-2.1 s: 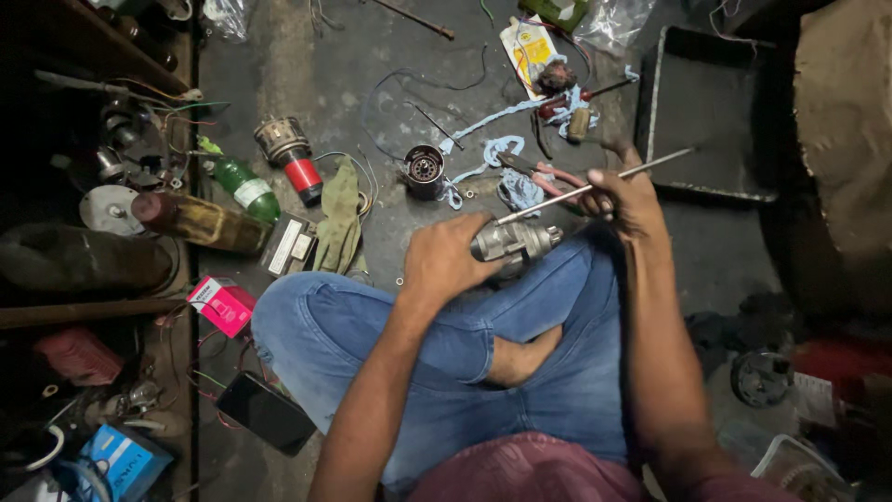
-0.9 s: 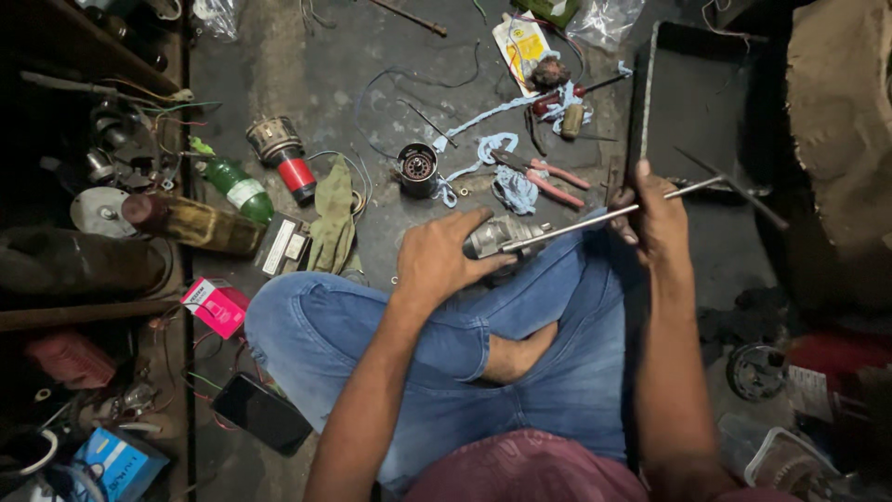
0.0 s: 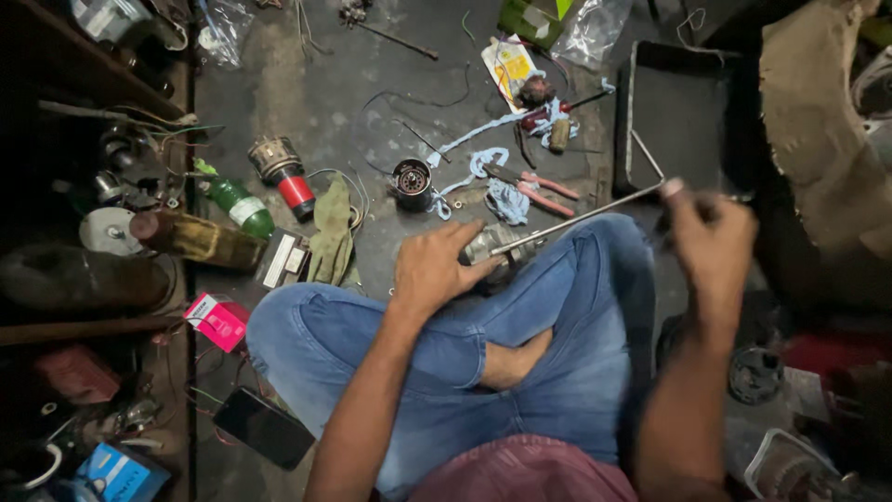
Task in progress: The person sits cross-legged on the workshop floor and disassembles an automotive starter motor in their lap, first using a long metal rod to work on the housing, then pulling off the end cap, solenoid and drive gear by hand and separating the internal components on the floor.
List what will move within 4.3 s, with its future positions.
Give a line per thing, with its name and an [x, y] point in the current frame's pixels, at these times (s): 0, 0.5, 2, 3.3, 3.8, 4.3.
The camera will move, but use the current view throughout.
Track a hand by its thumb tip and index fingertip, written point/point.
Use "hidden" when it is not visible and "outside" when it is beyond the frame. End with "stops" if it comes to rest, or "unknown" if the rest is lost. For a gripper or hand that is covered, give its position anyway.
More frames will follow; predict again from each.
T-handle socket wrench: [585, 216] [588, 207] [591, 209] [597, 214] [613, 191] [700, 20]
right hand: [659, 196]/[666, 219] [654, 141]/[674, 156] [593, 185]/[583, 176] [611, 176]/[595, 178] [664, 152]/[657, 160] [703, 11]/[666, 8]

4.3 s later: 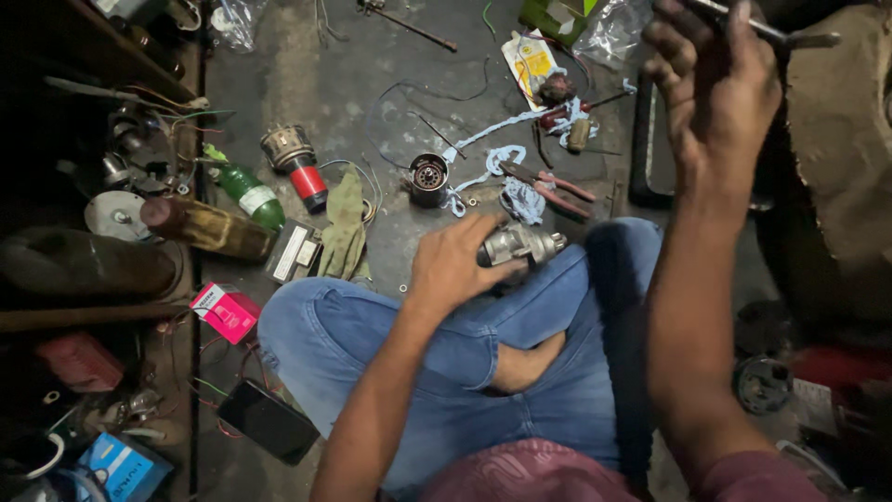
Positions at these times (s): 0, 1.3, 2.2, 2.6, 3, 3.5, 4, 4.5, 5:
silver starter motor drive housing: [516, 245] [531, 246] [534, 244] [536, 244] [526, 247] [513, 251] [505, 250] [506, 255] [545, 229]
left hand: [522, 266]/[501, 219] [516, 217]/[510, 203] [519, 222]/[509, 216] [528, 219]/[516, 212] [515, 223]/[500, 213] [551, 231]/[541, 207] [424, 251]/[403, 198] [442, 234]/[440, 212] [559, 256]/[524, 227]
right hand: [751, 13]/[710, 8] [572, 212]/[560, 203] [542, 200]/[527, 200] [548, 197]/[532, 177] [567, 194]/[546, 181] [564, 189]/[536, 186] [563, 209]/[552, 196] [561, 244]/[547, 214] [571, 250]/[561, 208]

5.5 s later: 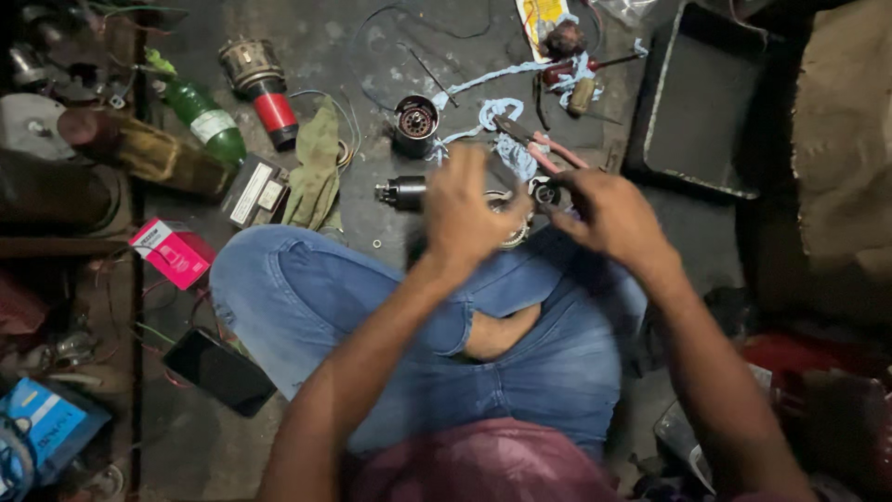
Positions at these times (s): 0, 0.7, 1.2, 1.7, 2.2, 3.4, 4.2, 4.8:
silver starter motor drive housing: [521, 212] [497, 219] [497, 219] [497, 219] [497, 219] [524, 211] [494, 223] [488, 215]
planetary drive gear assembly: [513, 226] [513, 226] [513, 226] [513, 226] [513, 226] [478, 208] [394, 153] [399, 153]
small metal solenoid plunger: [548, 194] [550, 194] [546, 199] [550, 198] [608, 204] hidden hidden hidden
left hand: [520, 188]/[488, 167] [469, 174]/[440, 145] [468, 184]/[447, 154] [468, 182]/[448, 153] [447, 165]/[444, 147] [514, 221]/[483, 167] [431, 150]/[383, 121] [435, 152]/[386, 121]
right hand: [552, 217]/[557, 181] [541, 209]/[562, 184] [538, 211]/[553, 174] [543, 217]/[559, 183] [620, 178]/[608, 182] [553, 199]/[552, 193] [548, 235]/[534, 209] [509, 233]/[513, 227]

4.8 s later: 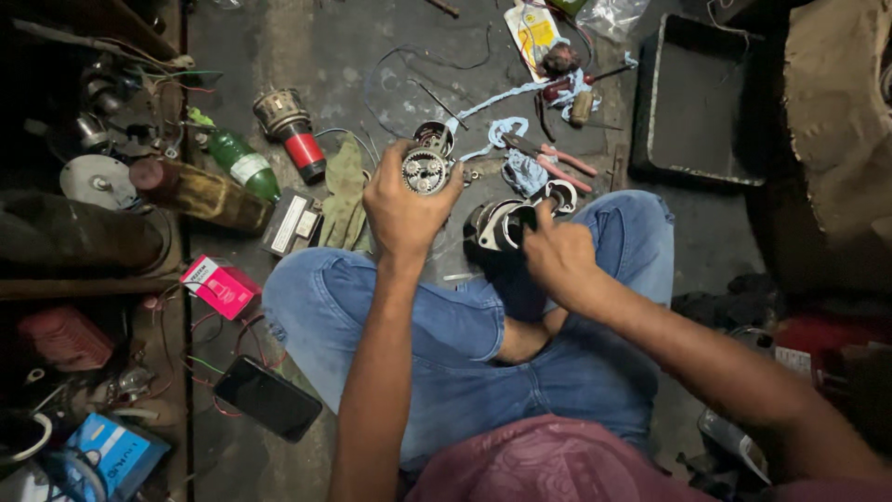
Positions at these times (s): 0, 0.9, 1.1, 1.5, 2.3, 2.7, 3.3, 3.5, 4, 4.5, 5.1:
silver starter motor drive housing: [507, 224] [511, 225] [511, 224] [510, 222] [510, 224] [527, 223] [527, 223] [538, 214] [532, 215] [536, 220] [528, 221]
planetary drive gear assembly: [425, 170] [430, 173] [432, 174] [434, 174] [437, 177] [435, 176] [494, 204] [517, 208] [536, 223] stops
left hand: [457, 166]/[411, 143] [463, 171]/[420, 145] [464, 172]/[421, 146] [465, 172]/[423, 144] [467, 175]/[425, 146] [465, 175]/[421, 147] [534, 212]/[497, 173] [553, 213]/[515, 178] [559, 232]/[534, 196] [562, 247]/[536, 190] [435, 164]/[451, 164]
right hand: [529, 240]/[532, 235] [546, 252]/[532, 218] [543, 248]/[534, 216] [542, 248]/[534, 216] [540, 244]/[531, 216] [559, 235]/[538, 202] [563, 129]/[551, 123] [558, 129]/[546, 123] [551, 128]/[539, 124] [557, 124]/[544, 125] [548, 123]/[546, 122]

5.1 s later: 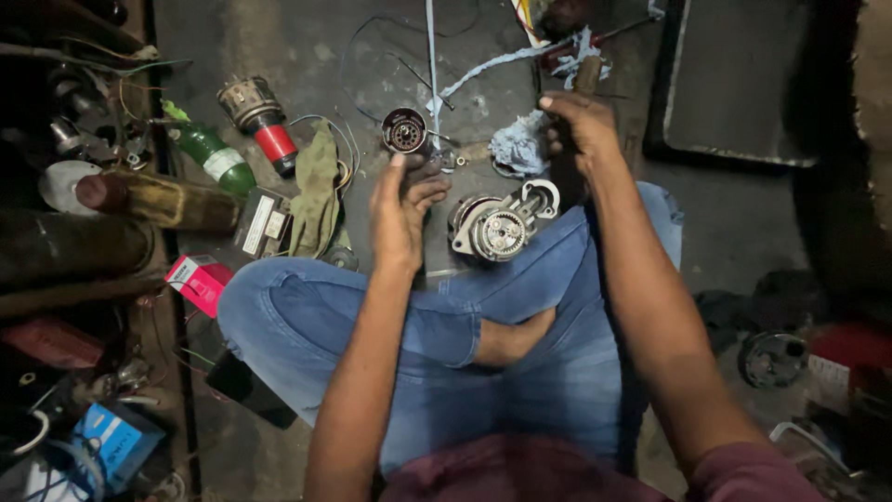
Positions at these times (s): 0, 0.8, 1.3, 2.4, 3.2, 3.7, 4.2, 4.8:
left hand: [401, 160]/[423, 156] [517, 107]/[526, 117] [508, 116]/[505, 89] [343, 168]/[337, 155] [431, 200]/[424, 165] [491, 264]/[488, 201] stops
right hand: [543, 99]/[544, 95] [562, 79]/[556, 75] [581, 75]/[541, 76] [517, 113]/[514, 100] [623, 122]/[626, 108] [551, 255]/[556, 243] [537, 248]/[542, 240] [535, 244]/[536, 238]

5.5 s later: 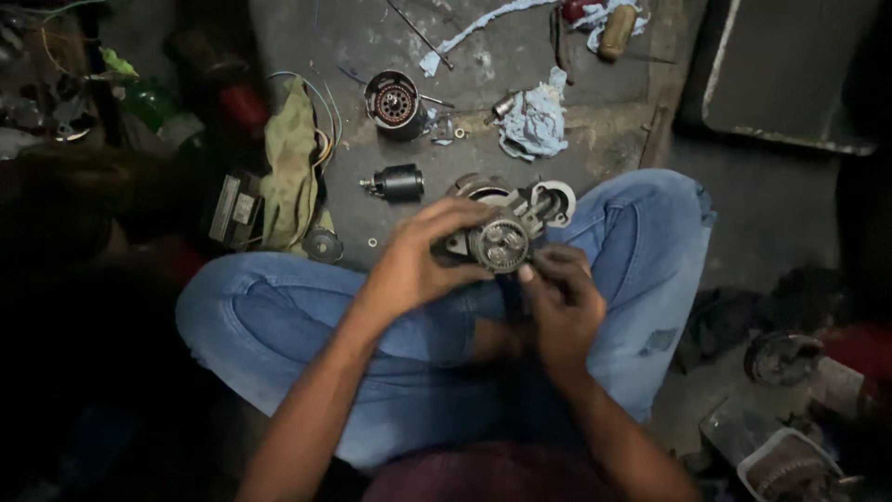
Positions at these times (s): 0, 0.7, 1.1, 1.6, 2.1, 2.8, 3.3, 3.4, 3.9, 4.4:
silver starter motor drive housing: [513, 226] [513, 225] [513, 225] [500, 199] [320, 159] [351, 161] [480, 162] [516, 162] [538, 179] [538, 172]
planetary drive gear assembly: [500, 243] [507, 245] [507, 245] [477, 223] [312, 193] [325, 188] [441, 207] [478, 205] [517, 208] [514, 203]
dark hollow motor casing: [478, 195] [478, 195] [478, 195] [477, 205] [476, 216] [478, 202] [502, 210] hidden hidden hidden
crumpled light blue rag: [534, 121] [534, 121] [544, 120] [566, 96] stops
left hand: [487, 277]/[492, 213] [262, 176]/[266, 158] [386, 202]/[368, 154] [503, 260]/[477, 172] [378, 201]/[295, 147] [396, 206]/[314, 143] [482, 237]/[435, 152] [511, 240]/[475, 152] [528, 241]/[519, 165] [517, 248]/[517, 157]
right hand: [525, 272]/[536, 261] [556, 150]/[552, 89] [578, 111]/[573, 83] [629, 123]/[647, 109] [483, 274]/[492, 177] [495, 232]/[501, 148] [437, 229]/[435, 205] [434, 226]/[434, 199] [435, 231]/[432, 192] [439, 221]/[436, 188]

